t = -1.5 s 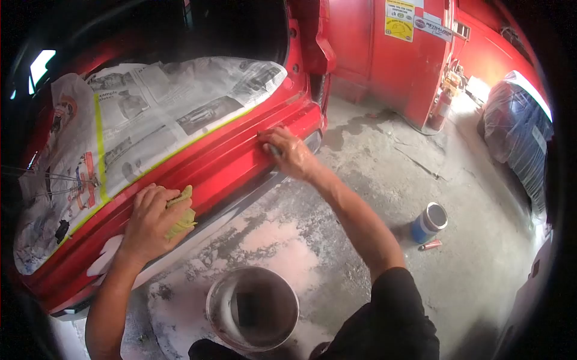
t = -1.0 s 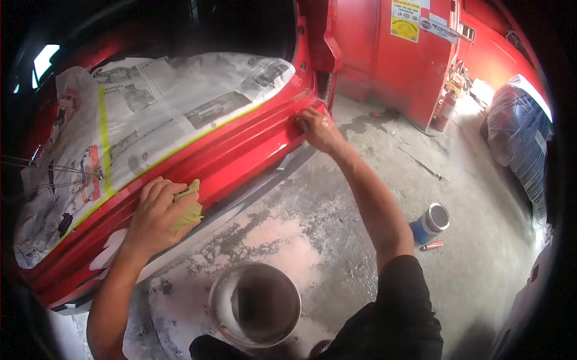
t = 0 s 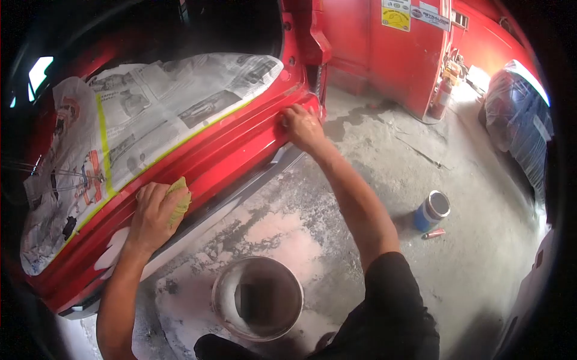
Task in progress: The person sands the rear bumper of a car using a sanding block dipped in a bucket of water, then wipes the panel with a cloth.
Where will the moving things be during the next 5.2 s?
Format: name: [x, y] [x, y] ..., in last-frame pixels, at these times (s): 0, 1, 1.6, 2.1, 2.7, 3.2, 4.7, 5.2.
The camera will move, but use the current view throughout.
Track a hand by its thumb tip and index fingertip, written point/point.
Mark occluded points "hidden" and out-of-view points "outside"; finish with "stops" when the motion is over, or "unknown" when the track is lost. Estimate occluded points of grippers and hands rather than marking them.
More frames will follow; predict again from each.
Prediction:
yellow-green cloth: [179, 200] [181, 200] [181, 199] [182, 200] [179, 200] [208, 167] [180, 188] [186, 179]
dark sanding block: [285, 121] [295, 118] [263, 138] [283, 130] hidden hidden [345, 198] [293, 121]
white water bucket: [258, 299] [258, 299] [258, 299] [258, 299] [258, 299] [258, 298] [318, 245] [318, 245]
left hand: [180, 209]/[184, 189] [182, 208]/[186, 191] [182, 208]/[187, 190] [182, 209]/[187, 190] [191, 213]/[180, 183] [218, 165]/[210, 162] [184, 192]/[179, 175] [190, 190]/[187, 168]
right hand: [278, 127]/[279, 116] [291, 115]/[288, 112] [262, 148]/[258, 134] [283, 134]/[279, 129] [271, 203]/[272, 191] [261, 258]/[266, 260] [346, 194]/[343, 194] [294, 126]/[287, 108]

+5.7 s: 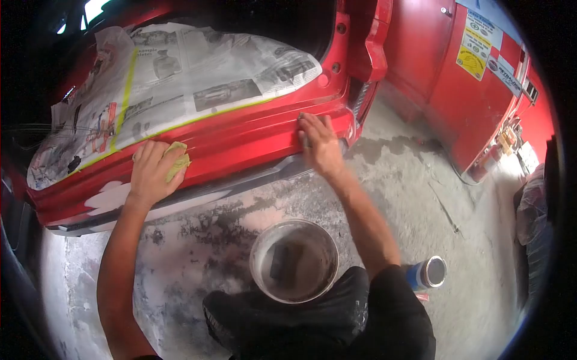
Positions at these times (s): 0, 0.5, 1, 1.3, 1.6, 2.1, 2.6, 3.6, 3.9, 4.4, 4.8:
dark sanding block: [305, 135] [324, 123] [325, 131] [277, 138] [322, 118] [282, 134] [256, 136] [310, 125] [326, 128] [262, 136] [235, 146]
right hand: [300, 136]/[300, 123] [319, 130]/[318, 118] [318, 129]/[315, 123] [276, 145]/[273, 132] [316, 124]/[309, 115] [276, 133]/[279, 128] [258, 147]/[257, 134] [307, 131]/[303, 121] [328, 127]/[323, 117] [265, 141]/[262, 133] [242, 151]/[238, 142]

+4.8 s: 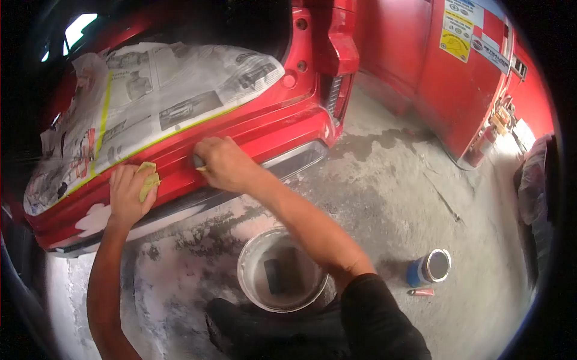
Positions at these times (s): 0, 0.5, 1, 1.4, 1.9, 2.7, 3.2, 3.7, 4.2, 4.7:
dark sanding block: [199, 161] [223, 145] [234, 143] [297, 130] [291, 131] [235, 122] [300, 104] [273, 139] [267, 142] [230, 153]
right hand: [206, 165]/[202, 157] [228, 155]/[223, 145] [241, 156]/[237, 142] [296, 131]/[288, 124] [284, 136]/[279, 126] [221, 124]/[253, 118] [292, 99]/[313, 95] [241, 128]/[269, 116] [233, 134]/[261, 121] [196, 153]/[222, 136]

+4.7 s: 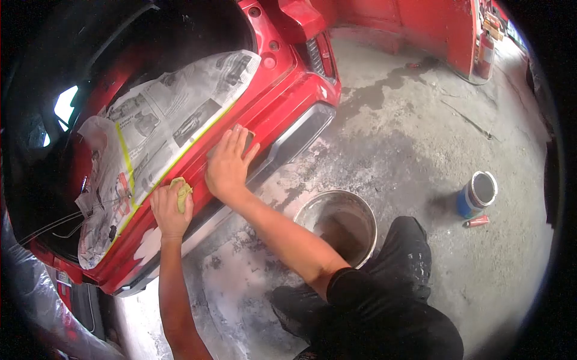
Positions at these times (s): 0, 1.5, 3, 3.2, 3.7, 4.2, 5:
yellow-green cloth: [182, 193] [181, 191] hidden hidden [343, 223] [296, 108] [281, 158]
dark sanding block: [243, 143] [247, 139] [336, 193] stops
left hand: [188, 195]/[181, 183] [188, 195]/[180, 182] [337, 249]/[337, 242] [353, 243]/[351, 236] [342, 231]/[341, 218] [301, 125]/[302, 105] [273, 172]/[278, 165]
right hand: [215, 154]/[231, 132] [239, 150]/[238, 133] [334, 192]/[336, 188] [336, 191]/[339, 188] [340, 195]/[338, 190] stops

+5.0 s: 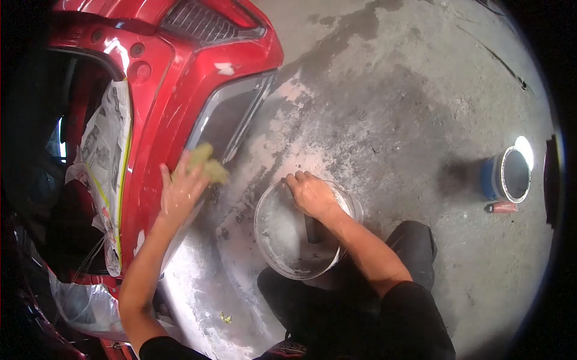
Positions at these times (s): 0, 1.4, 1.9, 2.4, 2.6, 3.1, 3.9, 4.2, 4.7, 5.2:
yellow-green cloth: [207, 165] [149, 162] [248, 140] [206, 130] [188, 126] [145, 119] [137, 232] [136, 232] [137, 231] [140, 199]
dark sanding block: [288, 187] [289, 194] [287, 180] [285, 183] [287, 182] [287, 173] [139, 214] [166, 130] [167, 149] [197, 64]
left hand: [200, 187]/[206, 175] [163, 171]/[149, 159] [243, 158]/[242, 137] [336, 216]/[333, 209] [326, 225]/[323, 220] [168, 132]/[146, 109] [145, 243]/[131, 233] [143, 243]/[130, 233] [145, 242]/[132, 229] [149, 211]/[133, 195]
right hand: [296, 191]/[293, 181] [292, 193]/[286, 181] [300, 187]/[295, 173] [297, 191]/[288, 170] [299, 192]/[287, 166] [295, 176]/[288, 161] [143, 225]/[132, 214] [164, 135]/[158, 125] [168, 156]/[159, 142] [185, 95]/[186, 83]

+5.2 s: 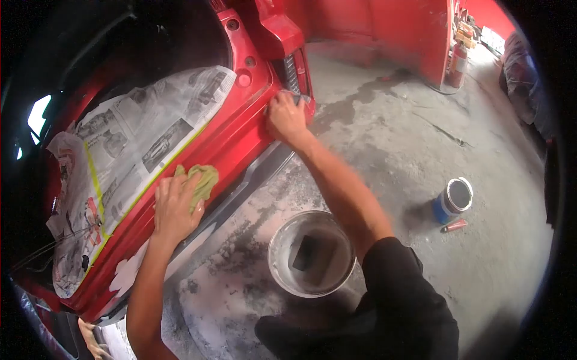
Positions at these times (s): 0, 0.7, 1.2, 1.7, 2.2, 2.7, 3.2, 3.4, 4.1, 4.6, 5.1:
yellow-green cloth: [200, 183] [215, 163] [275, 80] [265, 110] [300, 104] [262, 117] [263, 117] [265, 116] [260, 115] [299, 130] [318, 164]
dark sanding block: [290, 99] [289, 117] [330, 155] [331, 151] [349, 143] [316, 122] [308, 115] [311, 121] [304, 112] [319, 140] [332, 167]
left hand: [199, 202]/[197, 174] [212, 178]/[212, 154] [278, 83]/[273, 74] [264, 119]/[266, 99] [318, 107]/[316, 105] [255, 130]/[261, 113] [256, 127]/[263, 111] [257, 128]/[263, 112] [253, 126]/[256, 110] [289, 137]/[294, 125] [304, 125]/[315, 107]
right hand: [269, 116]/[271, 108] [285, 121]/[291, 107] [337, 159]/[331, 155] [337, 154]/[331, 151] [356, 146]/[351, 141] [306, 120]/[313, 107] [289, 118]/[299, 103] [301, 114]/[307, 106] [284, 120]/[293, 100] [312, 148]/[299, 143] [330, 156]/[317, 152]

